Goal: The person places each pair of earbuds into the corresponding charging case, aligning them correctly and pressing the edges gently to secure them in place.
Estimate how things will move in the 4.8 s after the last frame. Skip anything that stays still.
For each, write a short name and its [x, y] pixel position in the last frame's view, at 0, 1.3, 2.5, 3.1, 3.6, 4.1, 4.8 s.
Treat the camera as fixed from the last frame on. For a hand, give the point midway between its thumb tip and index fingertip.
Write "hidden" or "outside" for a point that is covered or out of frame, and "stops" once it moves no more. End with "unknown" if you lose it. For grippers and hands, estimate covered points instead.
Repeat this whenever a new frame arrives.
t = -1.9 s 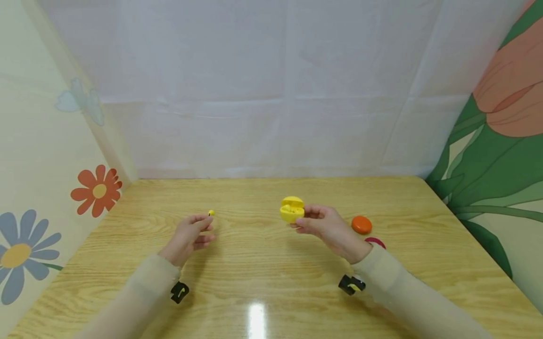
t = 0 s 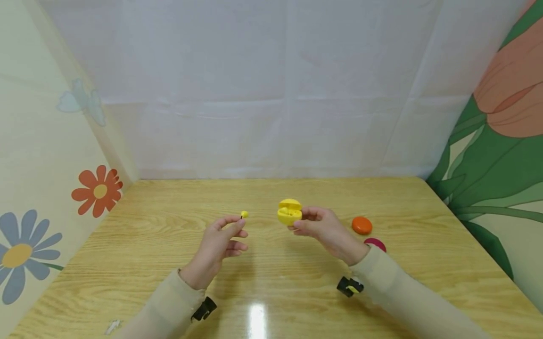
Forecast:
yellow earbud: [244, 215] [269, 212] [281, 207] [293, 205] [292, 207] [291, 208] hidden
left hand: [247, 221] [273, 218] [291, 213] [298, 212] stops

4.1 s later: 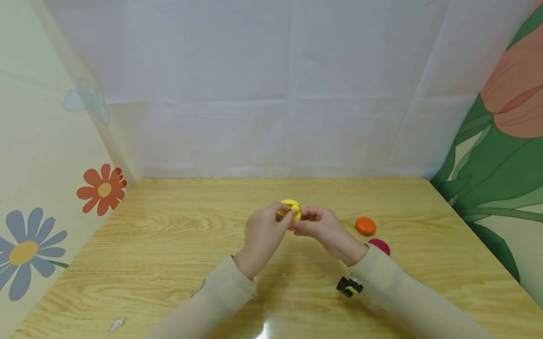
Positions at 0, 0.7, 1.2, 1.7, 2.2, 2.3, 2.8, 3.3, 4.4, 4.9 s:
yellow charging case: [292, 210] [293, 211] [293, 213] [294, 215] [298, 216] [298, 217] [308, 214] [319, 211] [333, 204] [339, 202]
left hand: [297, 213] [299, 214] [287, 206] [290, 207] [294, 210] [294, 211] [306, 214] [316, 211] [331, 204] [337, 203]
right hand: [297, 222] [297, 226] [300, 221] [302, 223] [304, 223] [305, 223] [319, 215] [330, 211] [347, 204] [353, 202]

